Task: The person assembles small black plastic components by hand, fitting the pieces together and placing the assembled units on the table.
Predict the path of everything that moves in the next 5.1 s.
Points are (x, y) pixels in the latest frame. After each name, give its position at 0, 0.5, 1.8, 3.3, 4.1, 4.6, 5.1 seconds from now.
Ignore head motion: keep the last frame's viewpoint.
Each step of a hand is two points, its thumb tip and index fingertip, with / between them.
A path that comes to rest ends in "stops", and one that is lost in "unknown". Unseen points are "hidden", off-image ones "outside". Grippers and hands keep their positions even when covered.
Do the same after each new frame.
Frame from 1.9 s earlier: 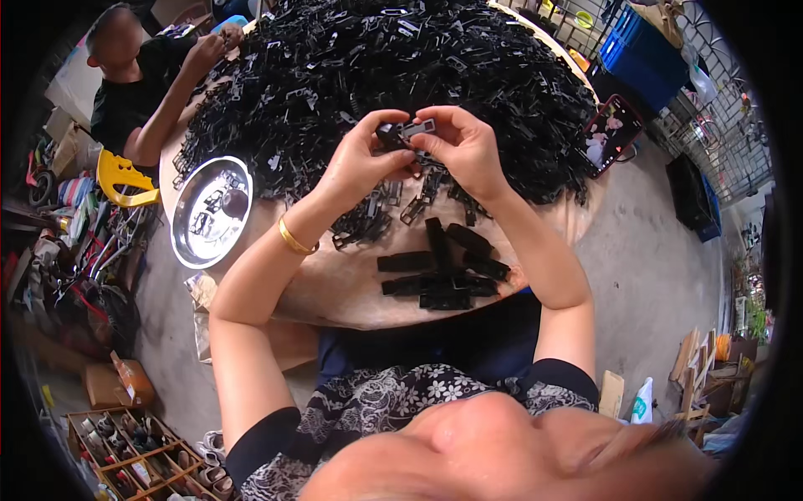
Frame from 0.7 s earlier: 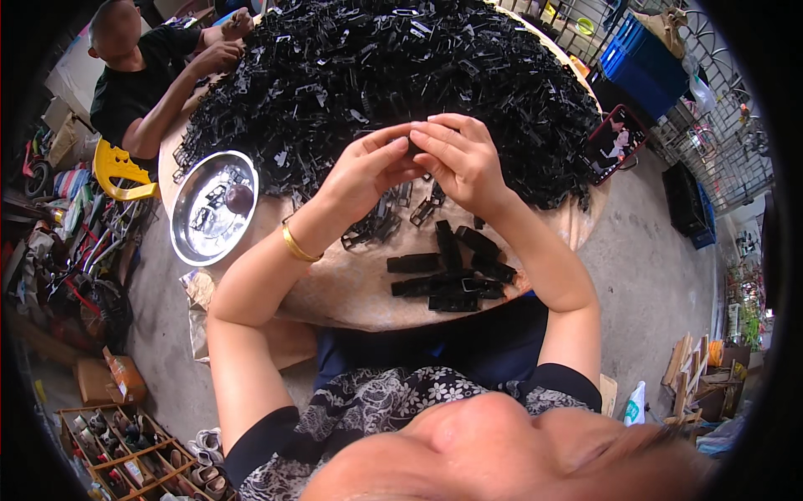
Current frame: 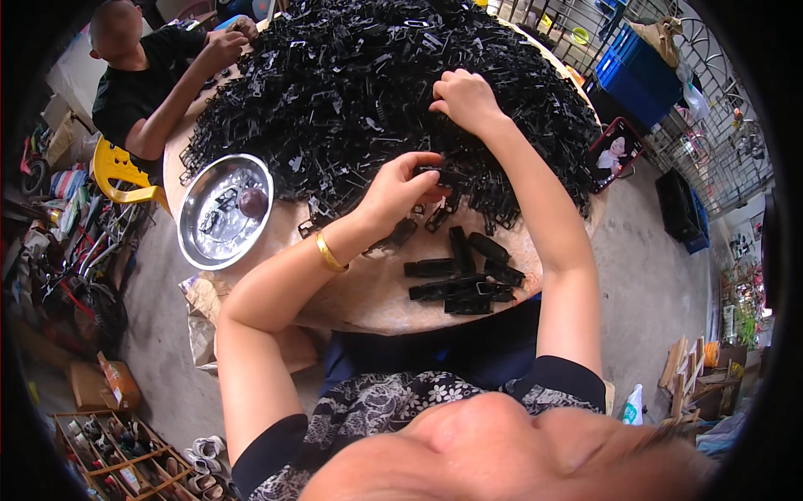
black plastic clip assembly: (434, 177) (422, 149) (452, 170) (496, 278) stops
black plastic slotted piece: (438, 98) (442, 144) hidden hidden hidden hidden hidden
black plastic clip assembly: hidden hidden hidden (397, 111) (403, 94) (424, 160) (433, 156)
black plastic slotted piece: hidden hidden hidden (467, 121) (454, 129) (453, 140) (451, 152)
left hand: (436, 173)/(439, 159) (413, 149)/(419, 133) (448, 167)/(453, 142) (385, 123)/(395, 97) (407, 100)/(406, 83) (419, 147)/(417, 135) (418, 152)/(429, 146)
right hand: (437, 106)/(442, 96) (453, 140)/(443, 138) (479, 149)/(462, 152) (470, 134)/(464, 110) (463, 122)/(452, 117) (436, 171)/(430, 147) (460, 153)/(451, 137)

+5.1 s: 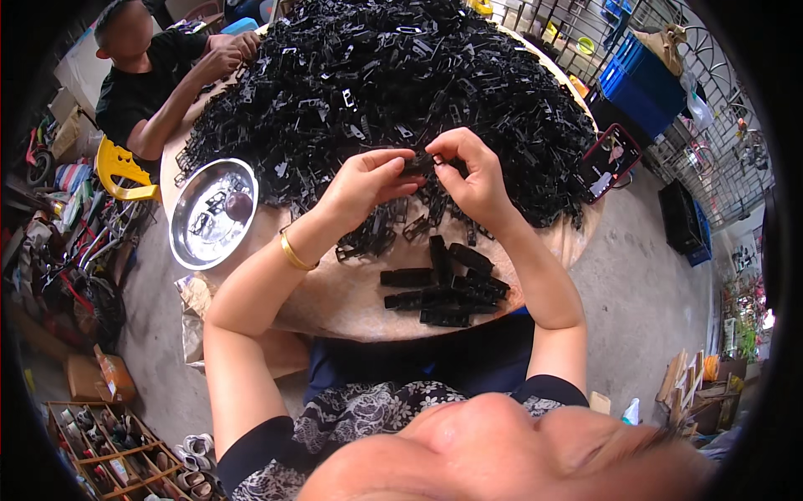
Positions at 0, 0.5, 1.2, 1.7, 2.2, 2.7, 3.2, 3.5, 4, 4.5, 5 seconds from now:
black plastic clip assembly: (415, 164) (413, 166) (435, 192) (429, 205) (427, 201) (426, 201) (407, 157) (407, 158) (419, 162) (401, 157) (447, 203)
black plastic slotted piece: hidden hidden hidden hidden hidden (403, 75) (438, 135) (427, 151) hidden hidden hidden
left hand: (400, 160)/(414, 154) (399, 159)/(410, 153) (428, 193)/(437, 175) (433, 206)/(442, 192) (431, 203)/(439, 190) (432, 200)/(439, 189) (392, 152)/(404, 142) (390, 154)/(402, 144) (396, 159)/(412, 150) (398, 159)/(401, 142) (432, 212)/(443, 182)
right hand: (442, 161)/(432, 145) (434, 171)/(429, 155) (454, 115)/(449, 112) (431, 95)/(432, 93) (426, 101)/(419, 97) (411, 75)/(405, 69) (431, 144)/(432, 146) (435, 162)/(434, 142) (429, 170)/(424, 145) (424, 171)/(419, 150) (457, 151)/(441, 150)

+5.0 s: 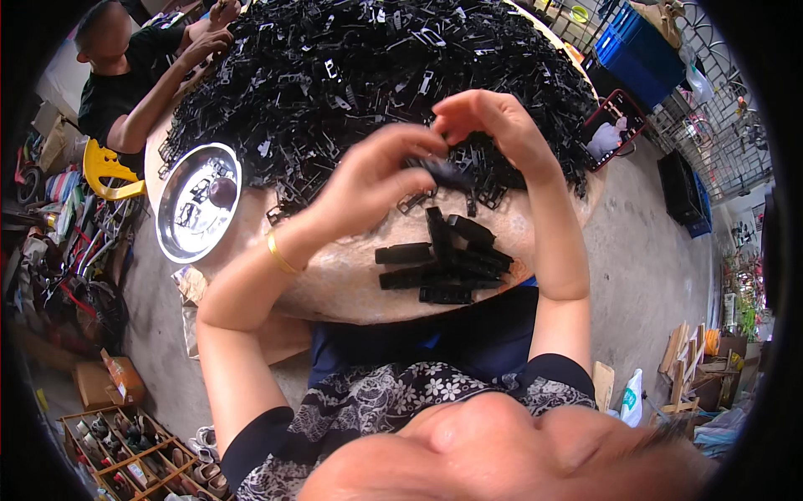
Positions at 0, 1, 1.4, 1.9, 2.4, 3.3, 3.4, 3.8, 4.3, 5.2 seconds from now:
black plastic clip assembly: (443, 173) (477, 215) stops
black plastic clip assembly: hidden (388, 72) (394, 119) (397, 118) (381, 142) (404, 114) (397, 108) (397, 114) (395, 110) (485, 288)
black plastic slotted piece: hidden (433, 109) (414, 114) hidden hidden hidden hidden hidden hidden hidden
black plastic slotted piece: hidden hidden hidden hidden hidden (427, 62) (423, 92) (417, 107) hidden hidden
left hand: (428, 183)/(438, 150) (394, 80)/(380, 67) (392, 129)/(398, 108) (393, 122)/(399, 107) (384, 117)/(399, 111) (387, 112)/(395, 98) (378, 107)/(387, 95) (380, 116)/(386, 98) (390, 120)/(383, 94) (457, 288)/(484, 272)
right hand: (452, 116)/(434, 116) (438, 122)/(436, 111) (428, 121)/(425, 109) (422, 131)/(419, 118) (410, 144)/(400, 130) (431, 58)/(436, 51) (428, 78)/(431, 77) (416, 112)/(417, 109) (411, 122)/(425, 103) (464, 165)/(467, 135)

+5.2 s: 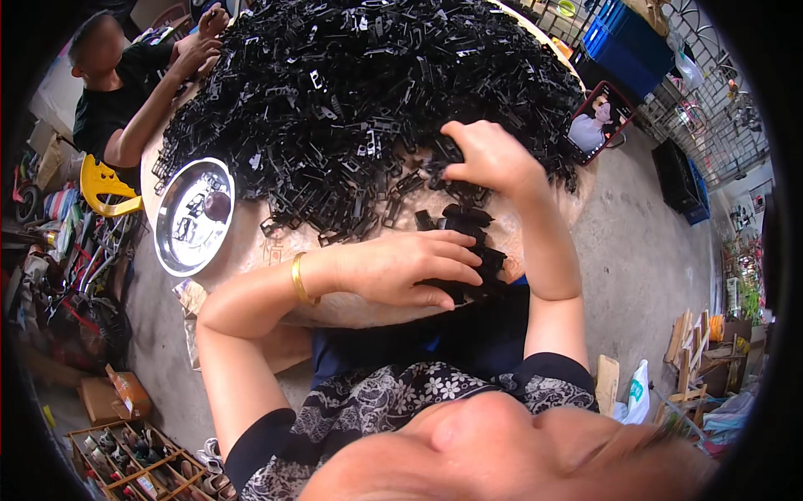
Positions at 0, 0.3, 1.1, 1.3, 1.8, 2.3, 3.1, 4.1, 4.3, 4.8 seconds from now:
black plastic clip assembly: hidden hidden hidden hidden hidden hidden (378, 111) (385, 126) (391, 129) (404, 155)
black plastic slotted piece: hidden hidden (431, 100) (457, 77) (470, 69) (456, 79) (404, 111) hidden hidden hidden
left hand: (448, 289)/(475, 273) (429, 192)/(440, 170) (391, 84)/(405, 73) (428, 142)/(443, 131) (352, 76)/(364, 62) (413, 118)/(421, 110) (383, 115)/(377, 85) (377, 119)/(391, 109) (378, 116)/(390, 104) (408, 150)/(414, 139)
right hand: (452, 167)/(454, 137) (434, 112)/(423, 108) (441, 108)/(438, 97) (455, 84)/(455, 68) (461, 75)/(467, 59) (447, 84)/(456, 70) (412, 117)/(414, 100) (406, 134)/(395, 120) (404, 134)/(399, 112) (389, 48)/(379, 41)

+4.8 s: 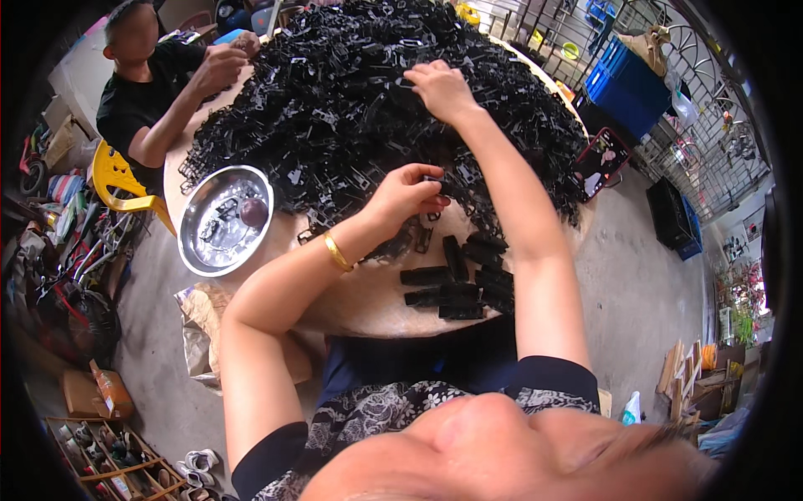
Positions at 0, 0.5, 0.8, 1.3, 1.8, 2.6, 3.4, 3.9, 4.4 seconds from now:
black plastic clip assembly: (434, 185) (433, 165) (426, 161) (427, 163) (435, 156) (470, 273) stops
black plastic slotted piece: (409, 83) (453, 130) (437, 149) hidden hidden hidden hidden hidden hidden
black plastic clip assembly: hidden hidden hidden hidden hidden hidden (376, 105) (411, 152) (421, 168)
left hand: (435, 182)/(440, 172) (416, 159)/(425, 152) (407, 155)/(415, 149) (411, 156)/(418, 148) (431, 165)/(430, 137) (457, 239)/(472, 224) (388, 83)/(380, 98) (415, 160)/(416, 145) (409, 160)/(410, 155)
right hand: (420, 87)/(411, 78) (459, 130)/(459, 123) (453, 162)/(451, 154) (447, 181)/(445, 168) (445, 173)/(441, 146) (451, 185)/(455, 174) (444, 178)/(447, 164) (434, 179)/(434, 156) (438, 184)/(435, 166)

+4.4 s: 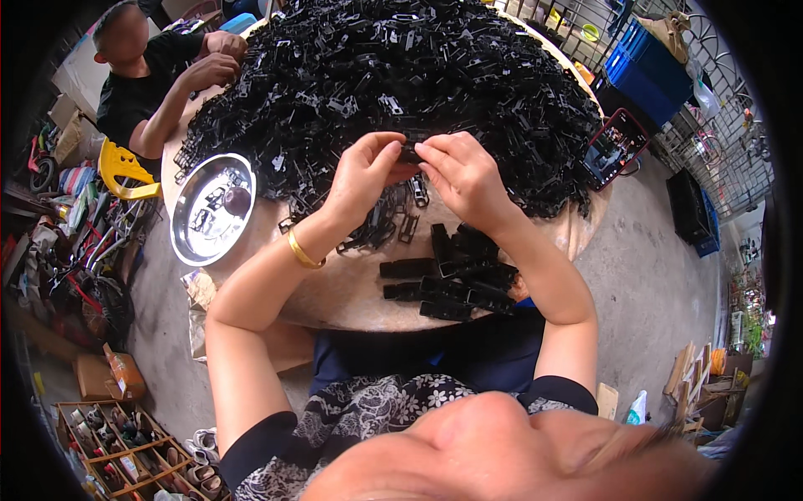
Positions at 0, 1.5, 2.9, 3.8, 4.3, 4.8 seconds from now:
black plastic clip assembly: (409, 150) (427, 177) (402, 162) (416, 156) (468, 283) (471, 290)
black plastic slotted piece: hidden (455, 154) (410, 165) hidden hidden hidden
left hand: (397, 142)/(401, 137) (413, 170)/(421, 157) (398, 161)/(404, 144) (411, 162)/(417, 134) (451, 288)/(483, 267) (414, 176)/(411, 130)
right hand: (427, 168)/(423, 148) (454, 163)/(462, 150) (427, 179)/(416, 164) (430, 167)/(421, 150) (450, 108)/(449, 99) (414, 160)/(421, 152)

